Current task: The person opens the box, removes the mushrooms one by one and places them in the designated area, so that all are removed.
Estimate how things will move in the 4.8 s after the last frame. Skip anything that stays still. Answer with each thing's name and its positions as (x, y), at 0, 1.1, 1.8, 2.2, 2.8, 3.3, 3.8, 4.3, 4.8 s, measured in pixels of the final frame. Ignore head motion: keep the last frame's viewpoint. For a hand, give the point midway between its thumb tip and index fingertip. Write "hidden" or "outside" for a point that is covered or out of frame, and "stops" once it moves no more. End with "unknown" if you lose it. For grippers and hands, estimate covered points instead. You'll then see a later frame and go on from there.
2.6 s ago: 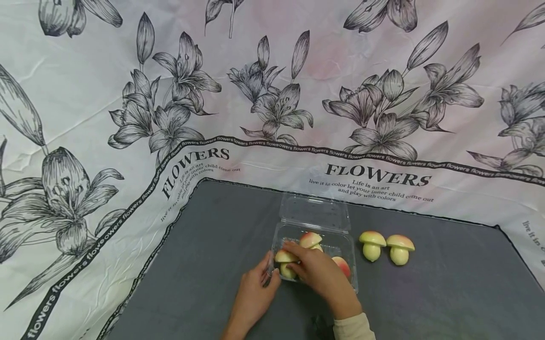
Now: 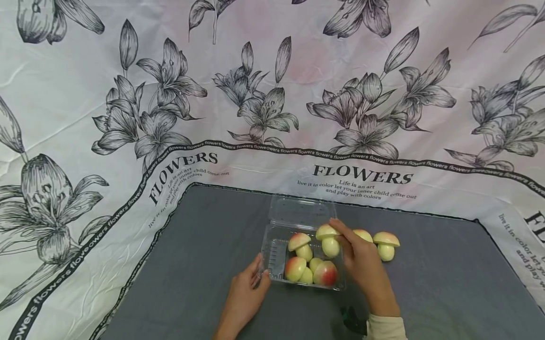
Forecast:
yellow toy mushroom with reddish cap: (329, 239) (375, 240) (398, 242) (411, 245) (418, 247) (417, 250) stops
right hand: (337, 229) (384, 229) (409, 233) (422, 236) (428, 238) (428, 239) (427, 240) (423, 239) (421, 240)

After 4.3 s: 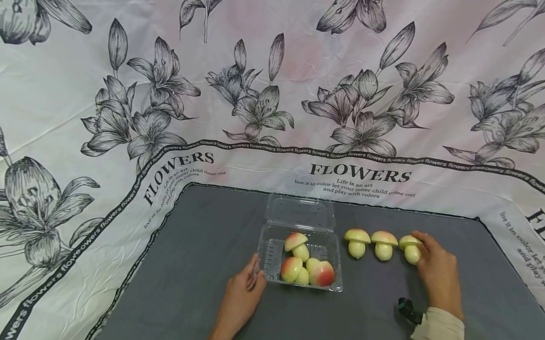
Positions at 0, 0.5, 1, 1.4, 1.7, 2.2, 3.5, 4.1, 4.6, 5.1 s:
right hand: (422, 238) (419, 239) (420, 242) (422, 243) (424, 242) (408, 232) (313, 238) (302, 244) (294, 243) (293, 242)

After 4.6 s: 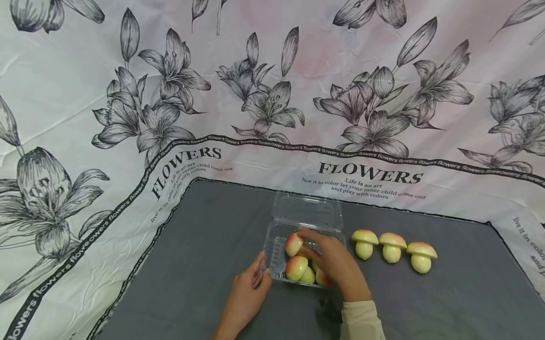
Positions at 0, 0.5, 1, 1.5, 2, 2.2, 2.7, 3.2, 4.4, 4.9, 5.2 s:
yellow toy mushroom with reddish cap: (296, 246) (296, 244) (299, 245) (301, 244) (307, 242) (308, 242) (314, 240) (327, 238) (363, 241) (375, 245) (378, 247)
right hand: (302, 242) (300, 242) (302, 239) (305, 238) (313, 235) (315, 235) (323, 233) (336, 230) (376, 233) (387, 237) (390, 239)

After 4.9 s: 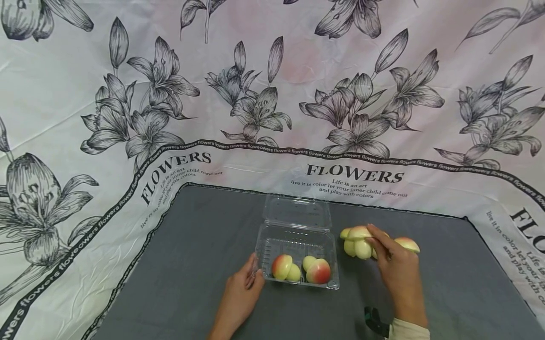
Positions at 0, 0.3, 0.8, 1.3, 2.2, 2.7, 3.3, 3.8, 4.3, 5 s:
yellow toy mushroom with reddish cap: (361, 241) (364, 243) (369, 247) (369, 252) (362, 265) (358, 269) stops
right hand: (372, 232) (375, 234) (380, 239) (378, 245) (368, 255) (364, 258) (365, 261) (368, 265) (366, 263) (359, 254)

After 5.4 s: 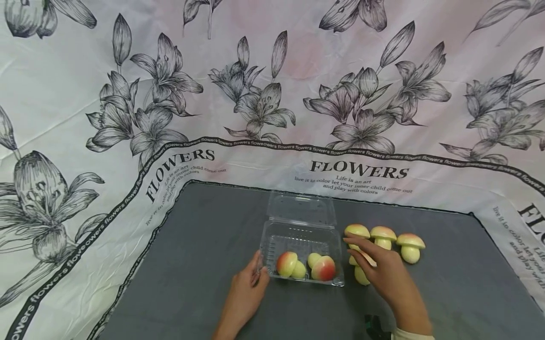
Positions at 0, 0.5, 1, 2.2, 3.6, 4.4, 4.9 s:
yellow toy mushroom with red cap: (290, 265) (290, 265) (290, 265) (287, 263) (301, 250) (323, 242) (341, 242)
right hand: (350, 247) (320, 248) (295, 256) (289, 257) (309, 241) (332, 232) (349, 231)

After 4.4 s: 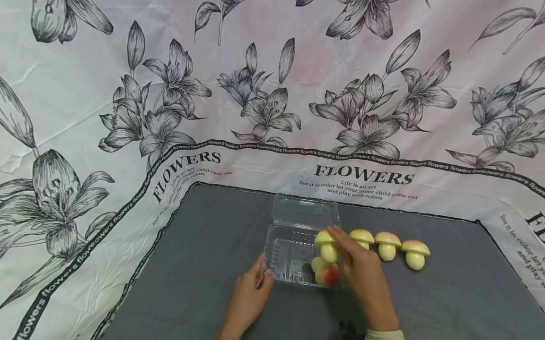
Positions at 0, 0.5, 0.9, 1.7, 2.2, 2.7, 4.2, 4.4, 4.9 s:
yellow toy mushroom with red cap: (327, 246) (345, 245) (361, 247) (386, 252) (396, 259) (399, 266) (392, 272) stops
right hand: (336, 236) (353, 235) (370, 236) (397, 242) (406, 249) (406, 254) (397, 261) (398, 261) (401, 265)

